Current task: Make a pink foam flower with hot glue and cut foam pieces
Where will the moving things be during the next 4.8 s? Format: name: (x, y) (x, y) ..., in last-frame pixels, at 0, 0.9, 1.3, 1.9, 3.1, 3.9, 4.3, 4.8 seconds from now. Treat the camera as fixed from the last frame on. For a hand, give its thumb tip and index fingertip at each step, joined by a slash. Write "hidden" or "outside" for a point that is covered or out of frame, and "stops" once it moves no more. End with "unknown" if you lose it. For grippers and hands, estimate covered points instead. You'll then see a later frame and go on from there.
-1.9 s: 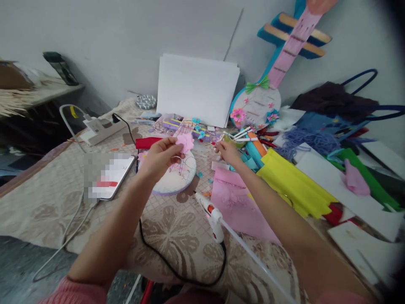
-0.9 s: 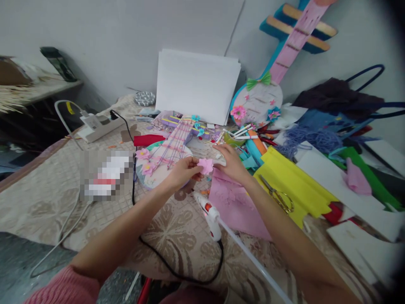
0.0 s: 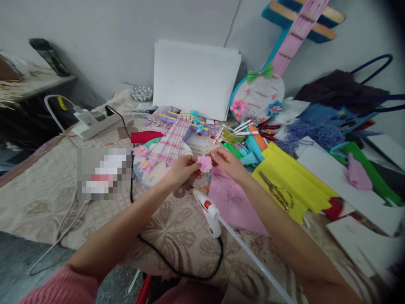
pink foam flower: (205, 163) (215, 148) (212, 145) (201, 134) (210, 158) (210, 166) (211, 171) (211, 172)
white hot glue gun: (209, 209) (209, 209) (209, 209) (209, 209) (209, 209) (227, 203) (236, 199) (236, 199)
left hand: (203, 165)/(201, 165) (212, 150)/(209, 151) (210, 147)/(207, 148) (200, 137)/(198, 139) (207, 161)/(204, 162) (207, 167)/(201, 168) (208, 174)/(204, 174) (207, 175)/(205, 175)
right hand: (211, 154)/(209, 157) (234, 126)/(226, 131) (251, 119)/(248, 115) (216, 147)/(216, 147) (241, 196)/(234, 191) unknown

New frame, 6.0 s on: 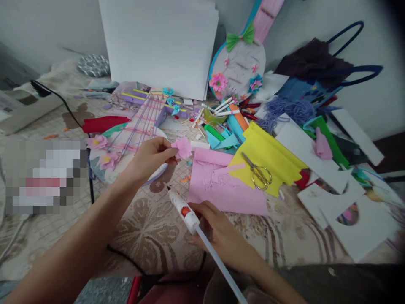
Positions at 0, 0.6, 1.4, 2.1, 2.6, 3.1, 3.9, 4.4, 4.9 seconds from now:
pink foam flower: (182, 148) (187, 151) (189, 154) stops
small pink foam petal: hidden hidden hidden (199, 164) (205, 162) (198, 154) hidden hidden hidden
left hand: (180, 150)/(172, 152) (185, 153)/(178, 156) (186, 156)/(180, 158) (187, 156)/(180, 158) (188, 156)/(181, 159) stops
right hand: (193, 233)/(190, 210) (209, 169)/(206, 169) (199, 167)/(196, 167) (204, 168)/(199, 165) (206, 160)/(208, 160) (202, 153)/(203, 154) (196, 154)/(198, 149) (195, 157)/(197, 145) (194, 159)/(197, 145)

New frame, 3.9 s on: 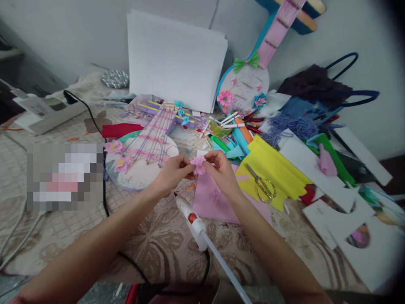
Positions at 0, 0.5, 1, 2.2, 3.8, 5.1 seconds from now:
pink foam flower: (199, 165) (200, 163) (199, 164) (201, 168) (192, 159) (197, 169)
white hot glue gun: (192, 220) (192, 220) (192, 220) (192, 220) hidden (222, 192)
left hand: (197, 166)/(192, 168) (196, 166)/(192, 168) (197, 166)/(192, 168) (197, 170)/(194, 171) (187, 159)/(184, 161) (191, 168)/(189, 170)
right hand: (205, 163)/(207, 158) (203, 166)/(206, 154) (202, 167)/(205, 154) (204, 172)/(203, 159) unknown

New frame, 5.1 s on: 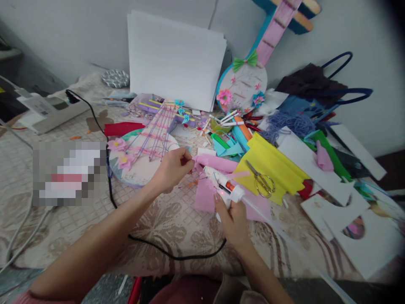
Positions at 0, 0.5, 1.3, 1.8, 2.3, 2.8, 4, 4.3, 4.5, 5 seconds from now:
pink foam flower: (199, 165) (190, 151) (198, 158) (200, 161) (203, 163) stops
white hot glue gun: (223, 186) (207, 203) (196, 215) stops
small pink foam petal: hidden hidden (209, 180) (229, 167) (211, 161) hidden hidden hidden hidden hidden
left hand: (193, 163)/(191, 165) (184, 153)/(182, 153) (194, 159)/(190, 160) (195, 160)/(191, 162) (198, 163)/(194, 165) (198, 164)/(195, 164) stops
right hand: (215, 197)/(214, 198) (203, 215)/(202, 211) (214, 181)/(209, 182) (228, 162)/(227, 161) (215, 160)/(214, 160) (208, 160)/(209, 160) (210, 164)/(213, 156) stops

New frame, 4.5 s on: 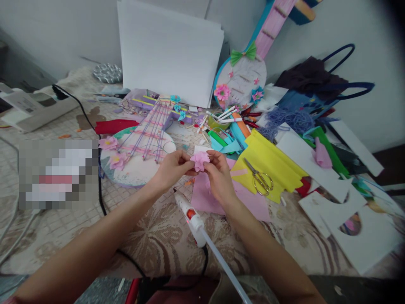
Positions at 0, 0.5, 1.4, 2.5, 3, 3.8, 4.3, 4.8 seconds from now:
pink foam flower: (200, 160) (201, 161) (200, 161) (197, 156) (193, 150) (197, 160) (197, 160) (194, 154)
white hot glue gun: (191, 216) (191, 216) (191, 216) (191, 216) (214, 209) (226, 182) (224, 181) (220, 187)
left hand: (197, 163)/(192, 163) (197, 164)/(192, 164) (198, 163)/(193, 163) (193, 158)/(188, 160) (187, 154)/(183, 156) (193, 159)/(187, 161) (192, 160)/(187, 161) (188, 157)/(184, 158)
right hand: (205, 164)/(210, 153) (204, 164)/(208, 153) (209, 164)/(212, 155) (206, 261)/(201, 222) (207, 226)/(204, 214) (217, 194)/(214, 200) (215, 194)/(211, 197) (212, 199)/(210, 202)

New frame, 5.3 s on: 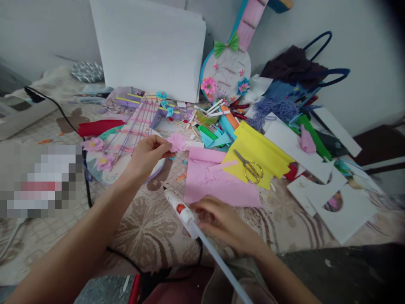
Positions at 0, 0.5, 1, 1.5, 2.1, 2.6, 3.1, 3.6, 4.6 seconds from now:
pink foam flower: (177, 142) (181, 146) (182, 147) (182, 147) (183, 148) (184, 150) (186, 151) stops
small pink foam petal: hidden hidden hidden hidden hidden (204, 173) (204, 152) (197, 151) hidden
left hand: (173, 146)/(169, 147) (176, 149)/(171, 150) (177, 150)/(173, 151) (177, 150)/(173, 151) (178, 151)/(174, 151) (181, 152)/(176, 154) (183, 153)/(178, 155) stops
right hand: (198, 223)/(190, 210) (208, 163)/(206, 165) (212, 169)/(209, 172) (212, 178)/(210, 183) (210, 175)/(209, 176) (207, 173)/(203, 172) (203, 150)/(206, 150) (199, 149)/(201, 150) (196, 150)/(198, 151)

